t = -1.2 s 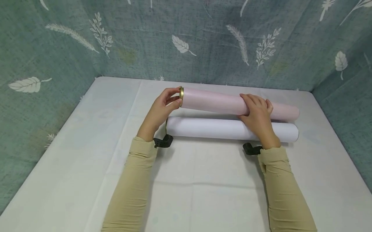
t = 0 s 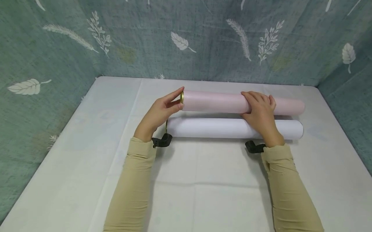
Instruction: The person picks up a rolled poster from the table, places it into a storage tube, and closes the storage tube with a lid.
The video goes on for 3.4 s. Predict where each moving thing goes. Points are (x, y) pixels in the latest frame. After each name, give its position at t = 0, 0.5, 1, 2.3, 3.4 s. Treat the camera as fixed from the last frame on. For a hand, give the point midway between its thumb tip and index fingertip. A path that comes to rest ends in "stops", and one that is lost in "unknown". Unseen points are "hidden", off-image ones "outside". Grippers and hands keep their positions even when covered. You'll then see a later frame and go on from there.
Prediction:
pink storage tube: (242, 104) (242, 104) (242, 105) (237, 103) (224, 103)
gold metal tube lid: (182, 99) (182, 102) (183, 103) (177, 100) (166, 102)
left hand: (176, 97) (178, 100) (177, 102) (172, 104) (161, 105)

